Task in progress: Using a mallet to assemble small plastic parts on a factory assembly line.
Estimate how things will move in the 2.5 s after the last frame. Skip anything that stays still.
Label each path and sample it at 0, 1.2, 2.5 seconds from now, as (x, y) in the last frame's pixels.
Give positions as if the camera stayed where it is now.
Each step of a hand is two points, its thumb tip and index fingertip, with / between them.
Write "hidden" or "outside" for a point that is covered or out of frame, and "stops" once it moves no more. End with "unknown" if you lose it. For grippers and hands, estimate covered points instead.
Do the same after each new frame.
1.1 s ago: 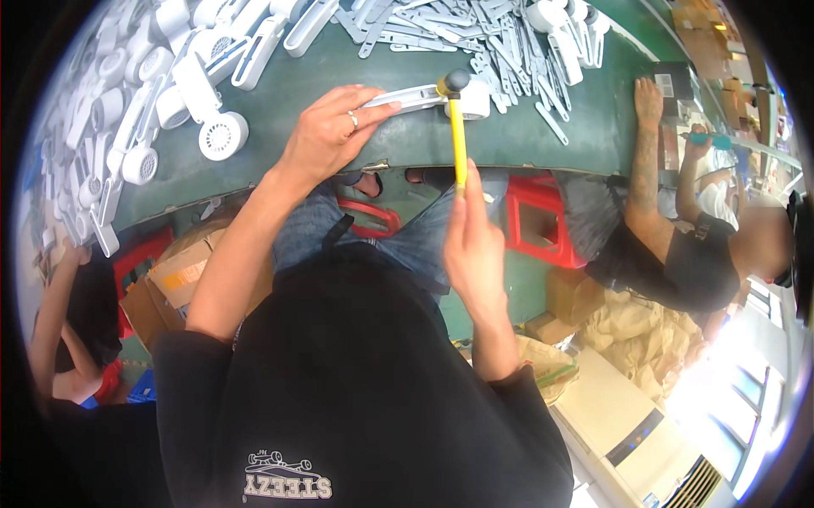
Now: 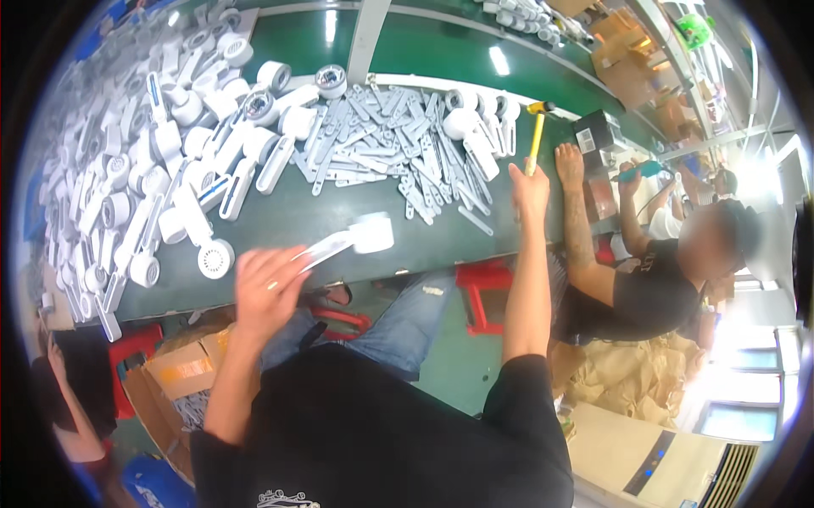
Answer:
yellow-handled mallet: (535, 140) (342, 212) (420, 178)
white plastic handheld fan housing: (343, 240) (319, 241) (315, 243)
right hand: (513, 165)/(520, 172) (377, 254)/(378, 241) (387, 234)/(385, 231)

